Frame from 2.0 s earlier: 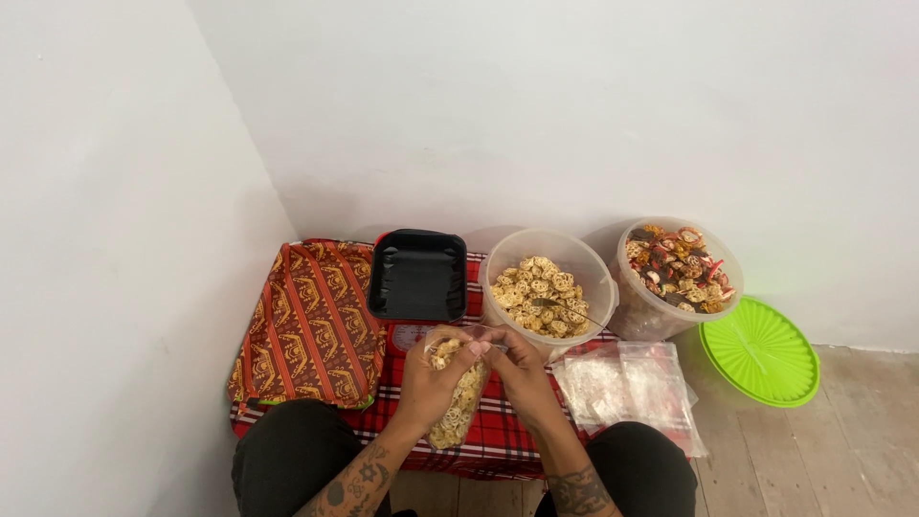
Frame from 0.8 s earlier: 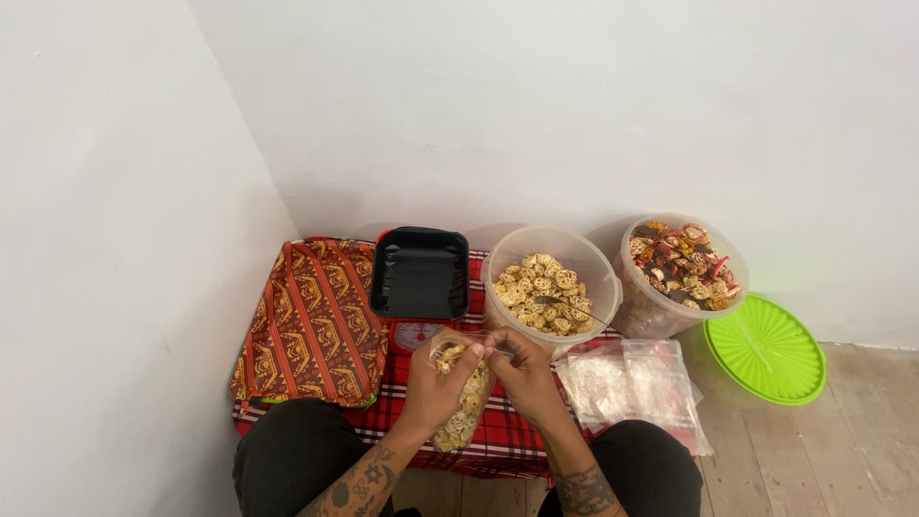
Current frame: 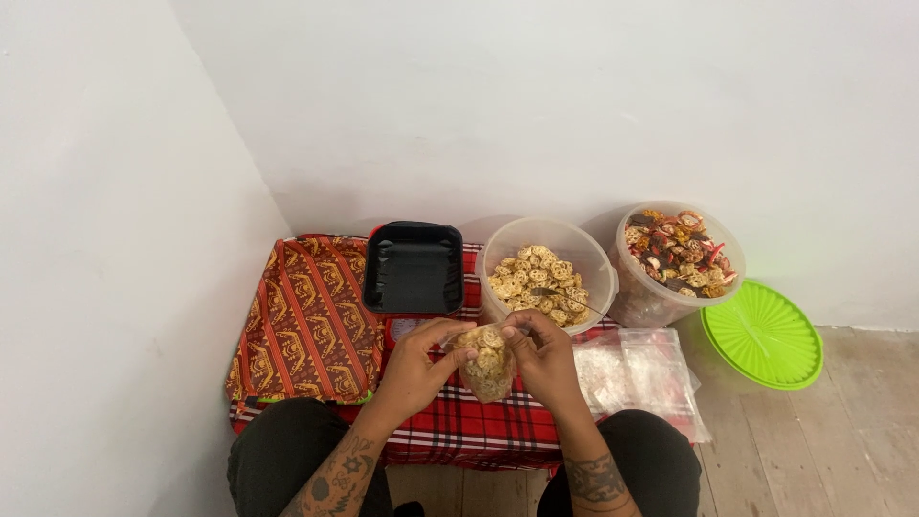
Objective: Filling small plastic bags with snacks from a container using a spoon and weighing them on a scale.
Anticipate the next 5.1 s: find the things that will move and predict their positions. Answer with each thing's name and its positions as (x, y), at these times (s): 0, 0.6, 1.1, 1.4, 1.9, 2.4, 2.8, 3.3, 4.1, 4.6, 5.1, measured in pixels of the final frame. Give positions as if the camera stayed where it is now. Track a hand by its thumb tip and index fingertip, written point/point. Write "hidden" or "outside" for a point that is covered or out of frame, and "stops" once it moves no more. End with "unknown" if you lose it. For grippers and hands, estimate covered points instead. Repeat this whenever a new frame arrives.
clear plastic bag filled with pale snacks: (487, 360) (491, 361) (482, 363) (469, 369) (462, 386) (453, 394) (451, 395) (473, 390) (466, 388) (467, 391) (475, 401)
left hand: (472, 350)/(476, 327) (463, 342)/(468, 327) (449, 336)/(452, 334) (448, 337)/(453, 328) (453, 323)/(461, 329) (443, 323)/(454, 341) (450, 329)/(456, 355) (488, 336)/(487, 348) (482, 337)/(481, 347) (484, 338)/(481, 353) (492, 350)/(494, 359)
right hand: (503, 328)/(500, 325) (514, 325)/(511, 323) (508, 329)/(506, 326) (498, 333)/(496, 329) (487, 334)/(486, 332) (464, 356)/(469, 343) (475, 355)/(472, 346) (504, 359)/(500, 354) (497, 359)/(494, 361) (501, 366)/(493, 366) (516, 382)/(511, 383)

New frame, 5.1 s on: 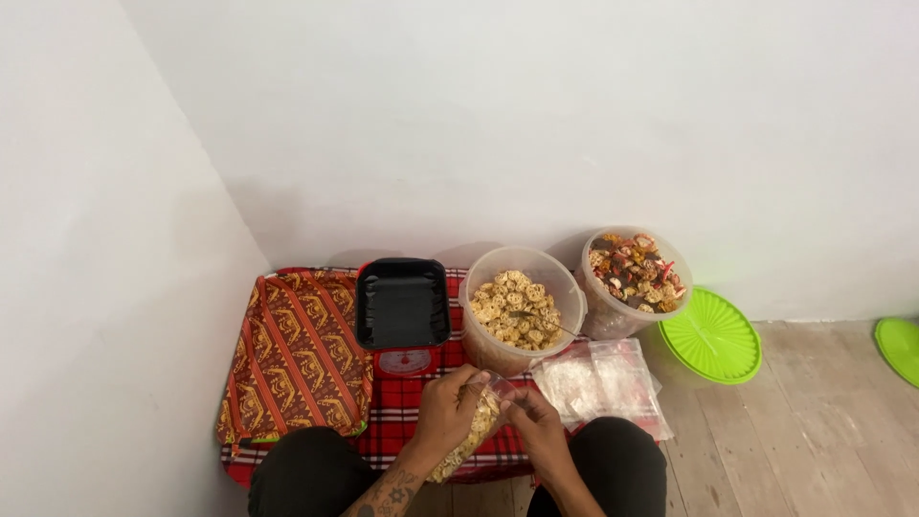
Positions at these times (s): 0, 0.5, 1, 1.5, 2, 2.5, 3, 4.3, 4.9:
clear plastic bag filled with pale snacks: (471, 428) (471, 422) (464, 414) (470, 407) (494, 433) (496, 452) (495, 464) (466, 467) (428, 369)
left hand: (484, 380)/(486, 388) (486, 375)/(486, 385) (444, 351)/(461, 364) (479, 375)/(481, 361) (489, 387)/(488, 385) (454, 419)/(457, 415) (454, 426)/(460, 423) (441, 427)/(444, 436) (442, 405)/(415, 370)
right hand: (507, 406)/(502, 406) (501, 400)/(497, 398) (463, 402)/(470, 373) (497, 389)/(498, 355) (504, 399)/(498, 387) (505, 416)/(496, 404) (497, 431)/(486, 414) (460, 430)/(446, 416) (453, 344)/(453, 331)

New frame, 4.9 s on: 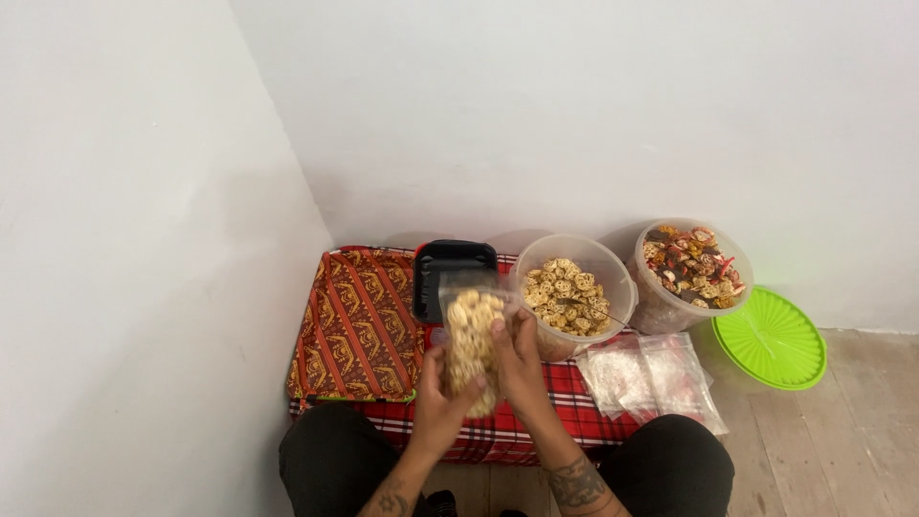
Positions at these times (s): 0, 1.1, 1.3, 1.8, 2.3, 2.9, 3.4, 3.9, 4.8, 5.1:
clear plastic bag filled with pale snacks: (472, 343) (456, 261) stops
left hand: (484, 379)/(458, 346) (432, 322)/(411, 288) (359, 390)/(330, 364) (363, 414)/(338, 395) (430, 420)/(405, 384) (465, 458)/(440, 413) (473, 422)/(451, 386) (476, 384)/(465, 387) (435, 381)/(413, 369) (433, 383)/(413, 368)
right hand: (497, 322)/(497, 310) (516, 319)/(520, 295) (627, 379)/(636, 358) (653, 417)/(669, 407) (574, 402)/(590, 381) (503, 422)/(518, 392) (514, 412)/(527, 381) (506, 391)/(518, 388) (553, 381)/(559, 377) (560, 388)/(566, 384)

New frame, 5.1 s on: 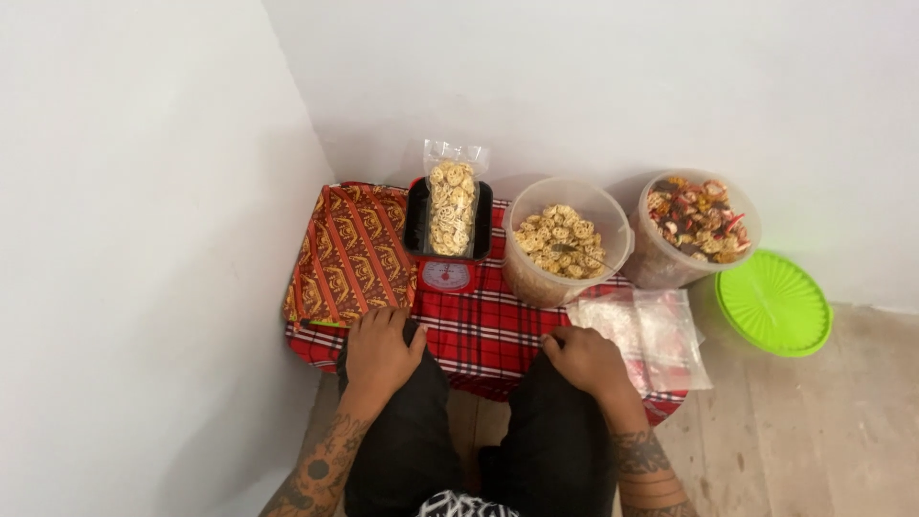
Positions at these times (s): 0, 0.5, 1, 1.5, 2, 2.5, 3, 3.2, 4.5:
clear plastic bag filled with pale snacks: (452, 203) (452, 203) (452, 203) (449, 202) (456, 178) (419, 275) (359, 260) (370, 267) (366, 228)
left hand: (422, 325)/(404, 312) (422, 327)/(408, 308) (419, 296)/(428, 289) (448, 210)/(434, 212) (463, 213)/(428, 191) (436, 291)/(410, 257) (352, 248)/(355, 262) (363, 252)/(366, 268) (382, 277)/(380, 275)
right hand: (547, 339)/(555, 337) (545, 330)/(552, 338) (551, 323)/(544, 308) (448, 233)/(473, 208) (474, 223)/(491, 196) (446, 304)/(459, 259) (349, 301)/(350, 283) (357, 297)/(362, 280) (404, 308)/(393, 301)

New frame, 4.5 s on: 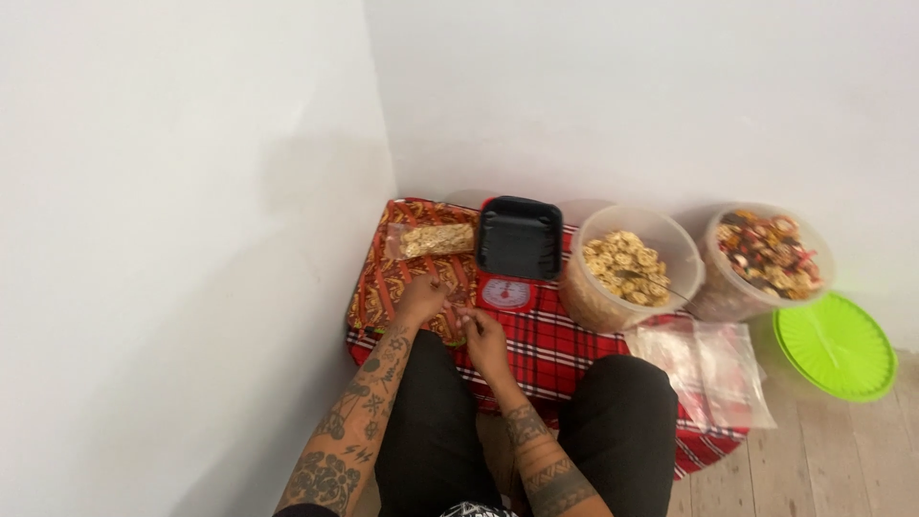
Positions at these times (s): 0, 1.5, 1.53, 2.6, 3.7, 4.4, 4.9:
empty clear zip bag: hidden hidden hidden (723, 383) (721, 359) (708, 377) (604, 359)
left hand: (443, 287)/(439, 285) (553, 368)/(552, 352) (555, 368)/(554, 353) (751, 366)/(698, 353) (725, 375)/(690, 339) (696, 418)/(652, 359) (660, 381)/(574, 311)
right hand: (465, 319)/(455, 312) (741, 372)/(740, 356) (746, 369)/(746, 356) (739, 382)/(748, 380) (750, 372)/(757, 350) (736, 413)/(736, 397) (635, 412)/(633, 395)

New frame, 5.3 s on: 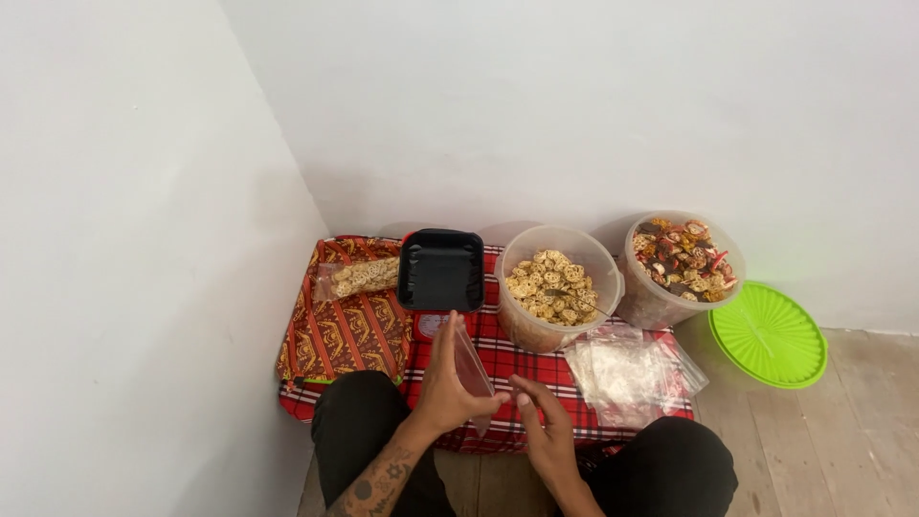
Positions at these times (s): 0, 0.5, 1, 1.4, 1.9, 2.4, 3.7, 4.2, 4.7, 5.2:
empty clear zip bag: (472, 373) (488, 390) (493, 394) (494, 395) (495, 395) (495, 397) (486, 376) (487, 370) stops
left hand: (506, 397)/(455, 313) (498, 432)/(483, 344) (505, 437)/(500, 359) (508, 445)/(501, 364) (508, 447)/(501, 364) (508, 448)/(503, 365) (504, 407)/(498, 376) (496, 397)/(494, 374) (491, 390)/(495, 376) (490, 391)/(494, 374)
right hand: (521, 400)/(514, 379) (503, 396)/(493, 387) (509, 392)/(494, 394) (509, 392)/(495, 401) (510, 390)/(495, 397) (514, 390)/(495, 398) (508, 387)/(502, 377) stops

